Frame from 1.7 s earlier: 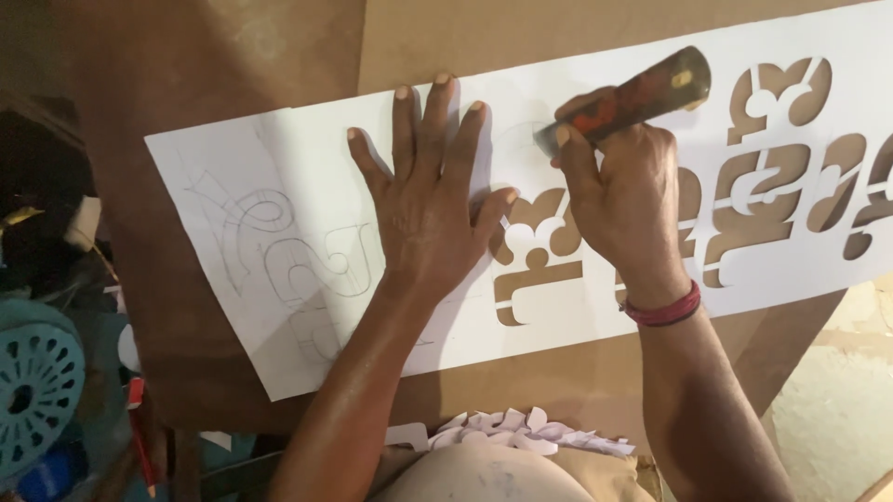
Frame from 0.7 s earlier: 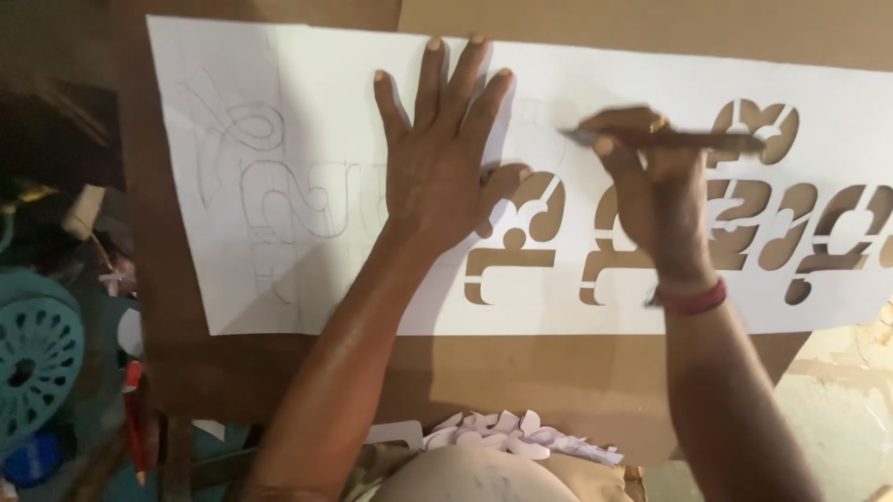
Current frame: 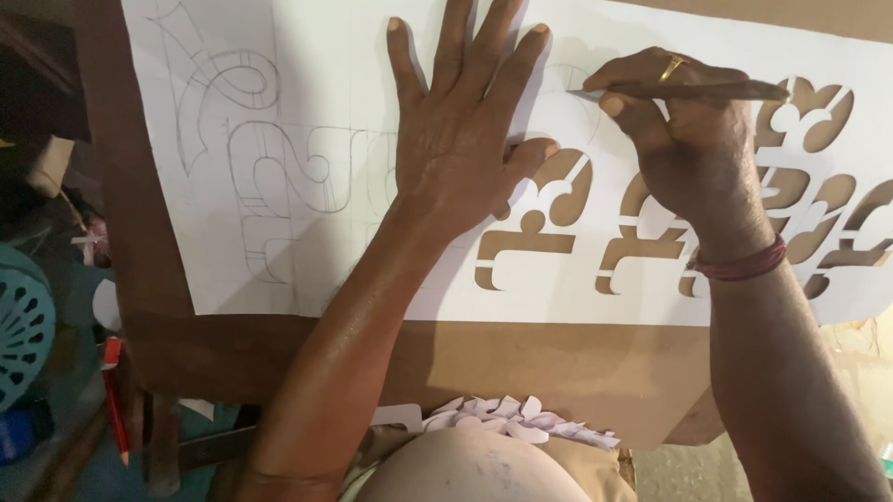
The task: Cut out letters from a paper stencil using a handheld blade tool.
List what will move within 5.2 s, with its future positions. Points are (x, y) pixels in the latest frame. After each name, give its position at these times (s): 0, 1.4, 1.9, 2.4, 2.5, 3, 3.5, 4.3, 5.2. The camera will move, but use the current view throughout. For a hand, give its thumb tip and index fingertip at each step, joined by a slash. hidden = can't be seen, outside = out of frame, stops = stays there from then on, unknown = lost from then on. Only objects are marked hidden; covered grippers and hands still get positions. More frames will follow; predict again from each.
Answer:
red and black blade tool: (679, 92) (686, 95) (697, 99) (707, 109) (708, 113) (715, 131) (738, 137) (694, 77) (706, 70)
left hand: (548, 152)/(534, 36) (554, 164)/(536, 48) (556, 165)/(537, 51) (556, 164)/(541, 44) (555, 163)/(541, 43) (553, 162)/(542, 40) (563, 153)/(550, 25) (553, 165)/(537, 41) (557, 168)/(539, 44)
right hand: (612, 95)/(600, 91) (618, 117)/(616, 107) (645, 138)/(638, 130) (652, 139)/(643, 140) (649, 137)/(639, 141) (658, 152)/(640, 143) (639, 149)/(636, 153) (608, 84)/(610, 73) (649, 99)/(631, 87)

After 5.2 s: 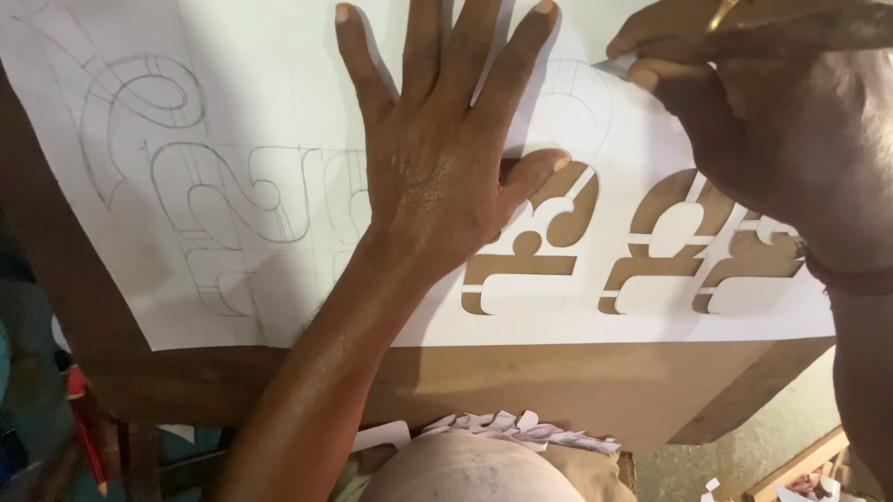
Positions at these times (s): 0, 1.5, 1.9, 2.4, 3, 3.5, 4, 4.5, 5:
red and black blade tool: (754, 42) (783, 110) (785, 133) (802, 164) (800, 127) (786, 162) (784, 161) (759, 171) (852, 289)
white paper stencil sheet: (565, 188) (565, 188) (565, 188) (565, 188) (565, 188) (565, 188) (622, 199) (621, 220) (628, 105)
left hand: (561, 163)/(538, 13) (563, 164)/(546, 17) (554, 161)/(547, 9) (560, 150)/outside (564, 153)/outside (553, 155)/(544, 13) (490, 54)/outside (528, 45)/(479, 40) outside
right hand: (677, 80)/(654, 64) (680, 125)/(668, 121) (678, 140)/(687, 148) (675, 157)/(665, 165) (689, 146)/(684, 129) (689, 153)/(680, 128) (700, 148)/(689, 127) (686, 165)/(673, 147) (756, 264)/(757, 245)

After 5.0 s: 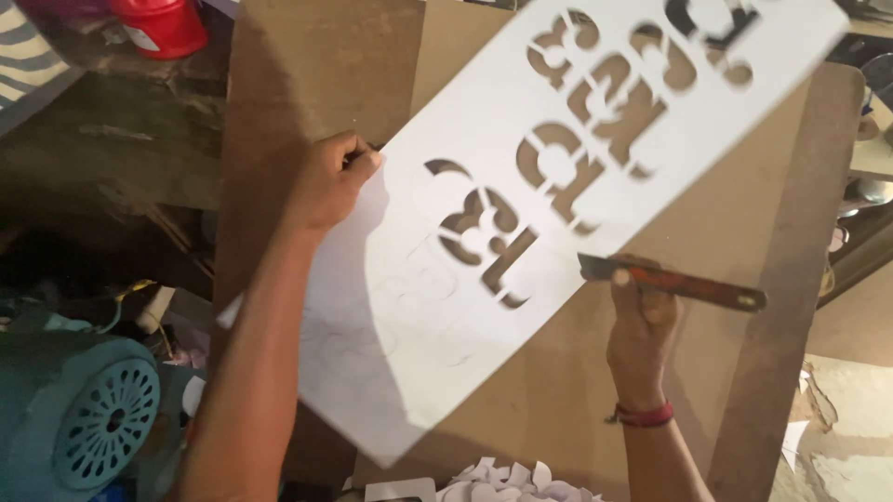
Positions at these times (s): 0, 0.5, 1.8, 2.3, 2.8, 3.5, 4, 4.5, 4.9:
red and black blade tool: (673, 283) (832, 479) hidden hidden (835, 501) outside (782, 457) (700, 383) (611, 302)
white paper stencil sheet: (523, 202) (531, 171) (493, 197) (493, 197) (493, 197) (493, 197) (493, 197) (493, 197) (497, 208)
large dark brown work board: (523, 265) (523, 265) (490, 248) (490, 255) (480, 259) (493, 233) (328, 246) stops
left hand: (384, 160)/(375, 170) (391, 175)/(386, 195) (223, 393)/(150, 381) (201, 373)/(129, 364) (201, 391)/(133, 378) (223, 426)/(159, 406) (220, 421)/(152, 401) (399, 280)/(359, 240) (430, 301)/(399, 246)
right hand: (616, 276)/(614, 266) (776, 433)/(770, 421) unknown

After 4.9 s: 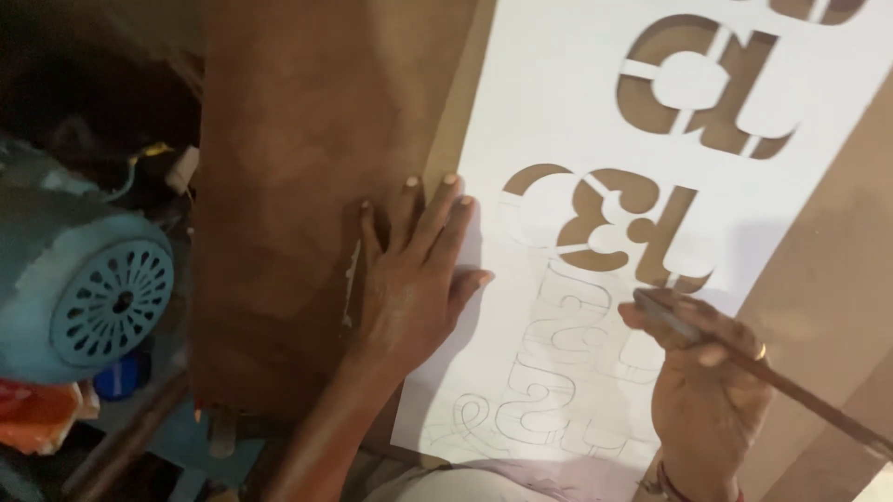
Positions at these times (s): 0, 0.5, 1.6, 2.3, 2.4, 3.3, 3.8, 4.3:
red and black blade tool: (760, 370) (640, 210) (612, 206) (585, 214) stops
white paper stencil sheet: (635, 195) (552, 175) (497, 165) stops
right hand: (705, 347)/(697, 327) (568, 209)/(571, 201) (543, 202)/(544, 193) (540, 220)/(531, 211) (536, 218)/(530, 212) (533, 220)/(532, 224) (537, 223)/(535, 221) (532, 227)/(532, 222)

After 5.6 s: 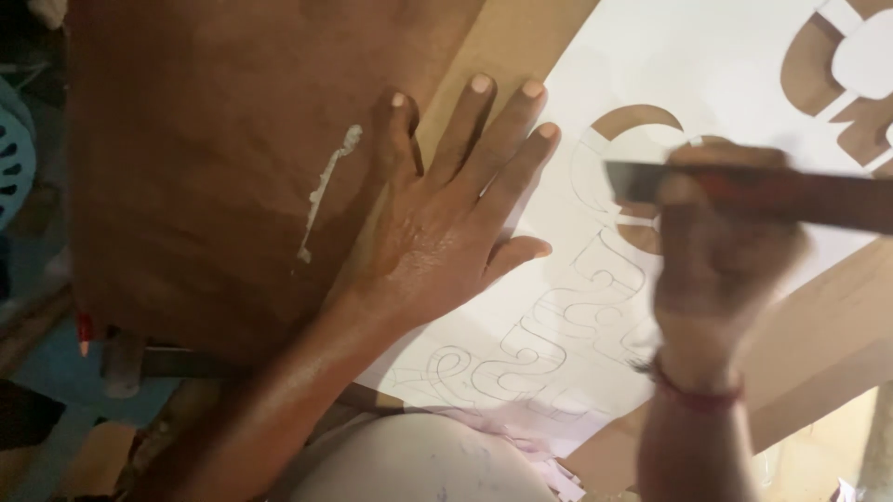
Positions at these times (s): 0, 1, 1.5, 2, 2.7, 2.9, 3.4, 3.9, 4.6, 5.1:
red and black blade tool: (754, 192) (715, 174) (708, 171) (706, 177) (696, 194) (692, 197) (684, 206) (698, 209) (715, 236) (717, 273)
right hand: (681, 181)/(692, 166) (632, 164)/(610, 164) (620, 177)/(592, 192) (615, 177)/(605, 192) (607, 194)/(609, 185) (607, 200)/(605, 189) (607, 210)/(617, 199) (622, 217)/(624, 199) (624, 215)/(613, 206) (642, 200)/(648, 211)

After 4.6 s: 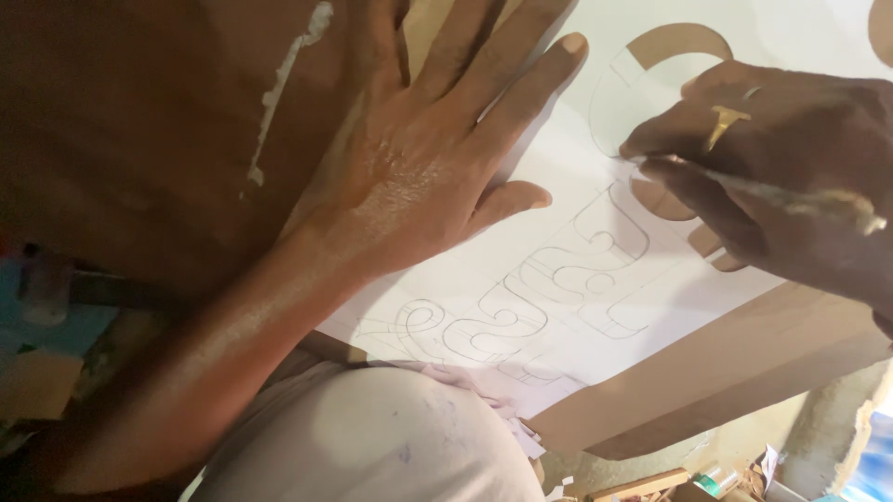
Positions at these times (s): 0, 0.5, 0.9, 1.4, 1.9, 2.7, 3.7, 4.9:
red and black blade tool: (760, 192) (749, 236) (852, 172) (833, 132) (855, 105) (773, 284) (713, 287) (841, 361)
white paper stencil sheet: (754, 49) (754, 49) (754, 49) (754, 49) (754, 49) (763, 111) (743, 116) (829, 90)
curved white paper cutout: hidden hidden (615, 118) (615, 118) (655, 216) (626, 218) outside (470, 431)
left hand: (539, 208)/(562, 52) (540, 208)/(566, 50) (547, 208)/(571, 44) (549, 201)/(565, 38) (552, 201)/(571, 38) (576, 198)/(592, 161) outside (578, 116)/(661, 48)
right hand: (655, 165)/(640, 154) (674, 149)/(677, 162) (694, 190)/(707, 172) (701, 117)/(702, 101) (708, 132)/(697, 101) (699, 238)/(713, 212) (660, 248)/(676, 225) (782, 315)/(804, 289)

